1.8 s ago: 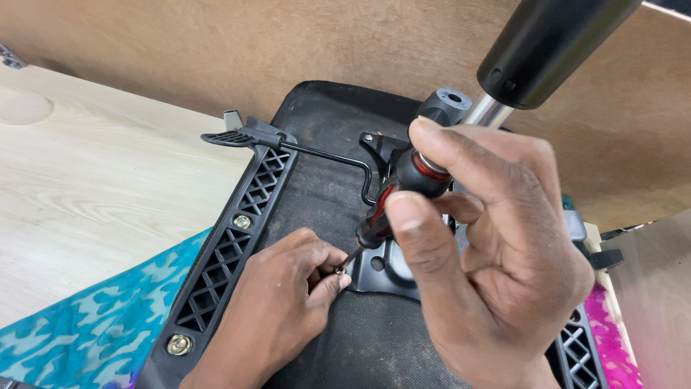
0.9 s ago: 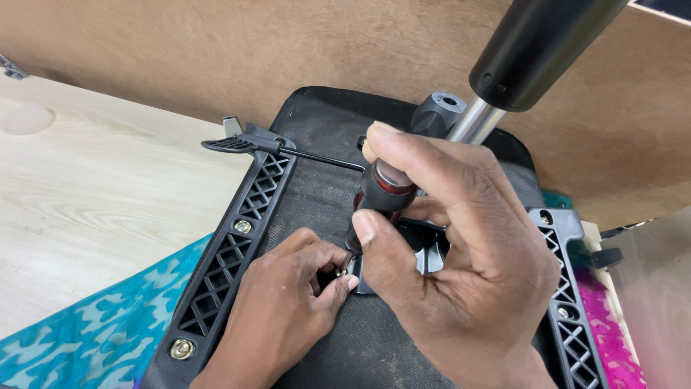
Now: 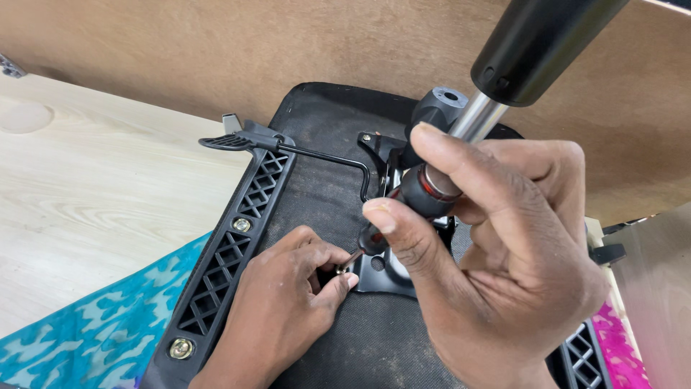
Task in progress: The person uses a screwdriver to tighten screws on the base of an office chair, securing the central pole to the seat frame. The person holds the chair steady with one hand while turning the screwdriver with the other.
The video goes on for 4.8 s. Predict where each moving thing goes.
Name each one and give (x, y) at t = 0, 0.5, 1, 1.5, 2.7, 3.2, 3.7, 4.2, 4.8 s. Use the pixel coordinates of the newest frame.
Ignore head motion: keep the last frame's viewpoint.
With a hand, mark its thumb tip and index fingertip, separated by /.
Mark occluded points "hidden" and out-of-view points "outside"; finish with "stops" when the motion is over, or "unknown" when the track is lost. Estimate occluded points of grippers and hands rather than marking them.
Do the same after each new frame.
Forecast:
black and red screwdriver: (397, 202) (405, 208) (396, 211) (390, 205) (372, 206) (380, 207) (379, 207) (380, 203) (386, 190)
left hand: (351, 280)/(346, 260) (349, 281)/(344, 261) (351, 279)/(346, 259) (356, 276)/(344, 259) (352, 274)/(343, 264) (355, 271)/(339, 250) (341, 276)/(339, 234) (353, 276)/(347, 255) (353, 281)/(341, 260)
right hand: (378, 209)/(430, 149) (383, 206)/(443, 147) (374, 215)/(433, 155) (372, 203)/(424, 141) (391, 172)/(419, 130) (399, 175)/(430, 125) (388, 172)/(424, 124) (383, 177)/(425, 118) (412, 176)/(430, 117)

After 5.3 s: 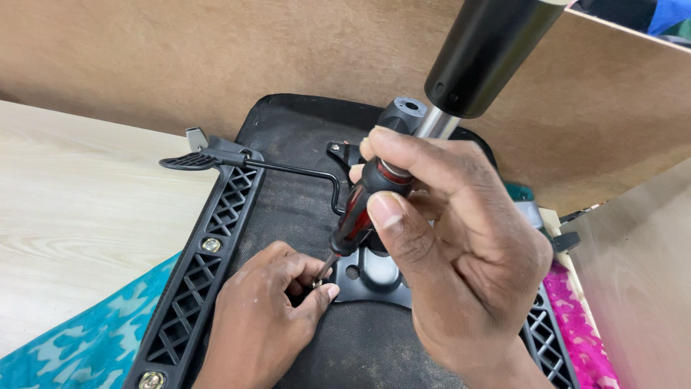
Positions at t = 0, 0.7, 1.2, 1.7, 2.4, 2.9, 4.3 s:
black and red screwdriver: (355, 214) (379, 207) (386, 209) (390, 211) (362, 223) (329, 223) (343, 230)
right hand: (379, 203)/(390, 146) (351, 222)/(401, 142) (361, 223)/(400, 153) (367, 214)/(408, 148) (378, 195)/(405, 145) (324, 224)/(356, 161) (348, 194)/(385, 147)

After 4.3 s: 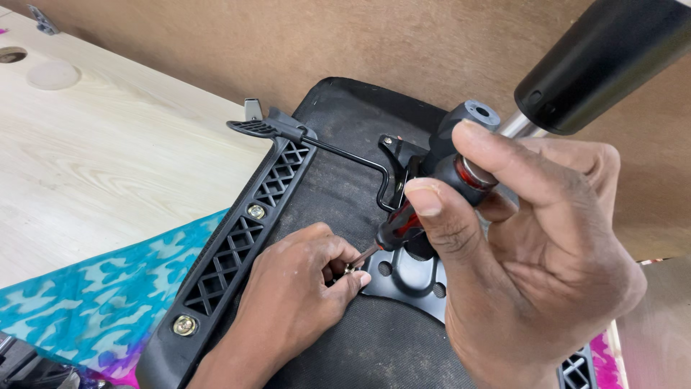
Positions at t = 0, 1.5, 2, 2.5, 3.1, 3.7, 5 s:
black and red screwdriver: (408, 217) (407, 206) (419, 207) (410, 201) (417, 203) (411, 213) (413, 209)
right hand: (423, 181)/(474, 140) (409, 189)/(453, 159) (413, 200)/(476, 165) (398, 205)/(449, 144) (396, 199)/(464, 144) (426, 186)/(466, 135) (441, 200)/(468, 143)

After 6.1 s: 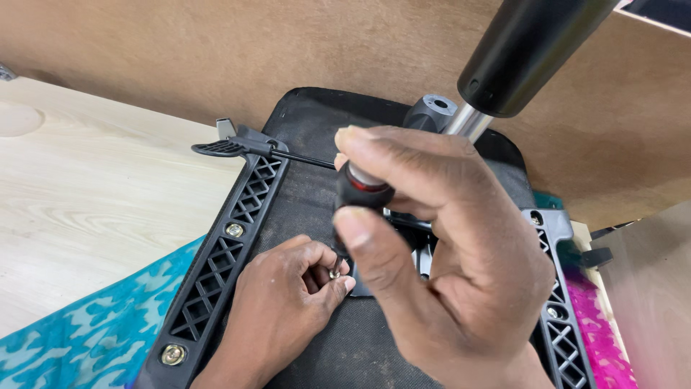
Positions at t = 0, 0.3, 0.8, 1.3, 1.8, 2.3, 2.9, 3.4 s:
black and red screwdriver: (352, 205) (355, 207) (367, 218) (368, 218) (375, 215) (375, 196) (470, 186) (485, 201)
brass screw: (335, 274) (334, 275) (335, 276) (334, 276) (337, 276) (335, 272) (320, 250) (314, 243)
left hand: (355, 280)/(337, 272) (354, 283)/(339, 276) (355, 282)/(339, 274) (355, 282)/(337, 274) (358, 283)/(341, 269) (352, 281)/(340, 264) (336, 253)/(324, 223) (328, 246)/(316, 204)
right hand: (342, 213)/(363, 147) (344, 195)/(377, 138) (361, 179)/(400, 138) (372, 184)/(406, 140) (367, 191)/(407, 139) (359, 191)/(410, 112) (475, 187)/(557, 123) (504, 191)/(573, 150)

